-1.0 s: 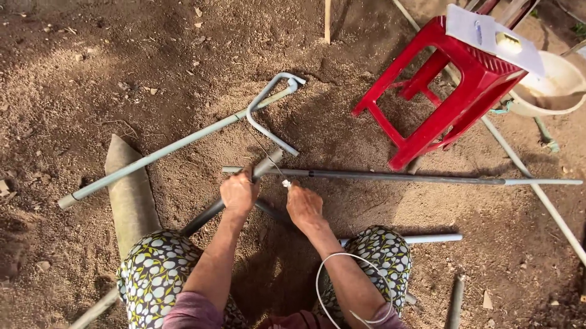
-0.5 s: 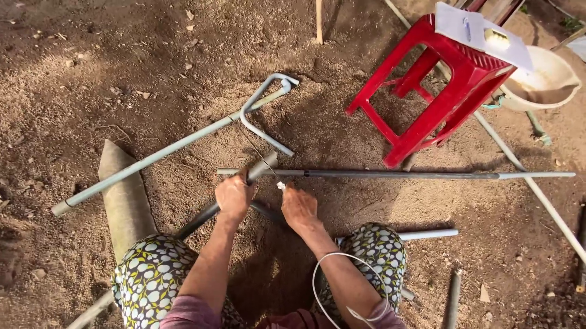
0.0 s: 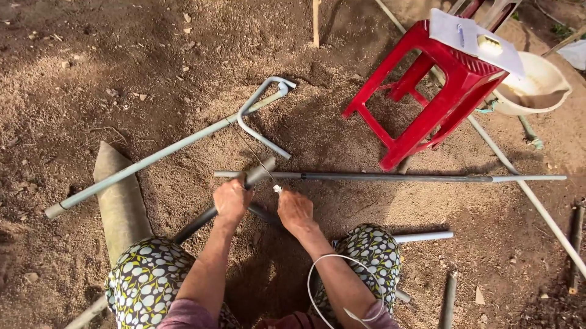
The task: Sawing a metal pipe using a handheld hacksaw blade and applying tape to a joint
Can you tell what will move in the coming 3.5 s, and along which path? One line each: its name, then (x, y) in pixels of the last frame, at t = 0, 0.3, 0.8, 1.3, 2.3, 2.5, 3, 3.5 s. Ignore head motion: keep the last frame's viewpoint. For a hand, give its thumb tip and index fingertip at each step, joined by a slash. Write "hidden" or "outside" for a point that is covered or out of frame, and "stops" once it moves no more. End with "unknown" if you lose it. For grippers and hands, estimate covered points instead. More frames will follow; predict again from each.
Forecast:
left hand: (247, 184)/(244, 183) (247, 188)/(244, 187) (253, 189)/(251, 192) (246, 192)/(246, 196) (247, 184)/(243, 179) (244, 182)/(240, 176) (247, 192)/(245, 189) (260, 196)/(256, 195)

